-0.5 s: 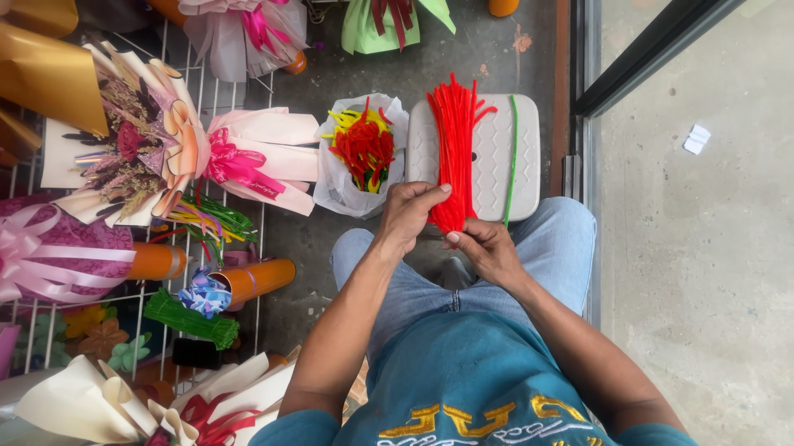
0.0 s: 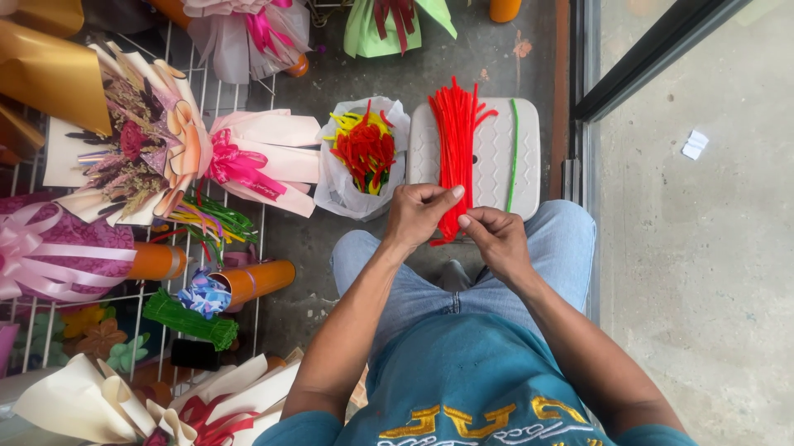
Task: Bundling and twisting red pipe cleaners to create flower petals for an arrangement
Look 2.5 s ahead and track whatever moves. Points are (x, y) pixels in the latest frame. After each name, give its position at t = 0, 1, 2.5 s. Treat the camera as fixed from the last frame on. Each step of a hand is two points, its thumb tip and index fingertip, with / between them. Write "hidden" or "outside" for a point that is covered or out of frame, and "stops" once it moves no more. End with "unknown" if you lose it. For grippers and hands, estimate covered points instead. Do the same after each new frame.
left hand: (459, 193)/(454, 204) (459, 188)/(453, 204) (467, 208)/(454, 204)
right hand: (457, 216)/(451, 218) (439, 237)/(442, 229) (440, 243)/(445, 248)

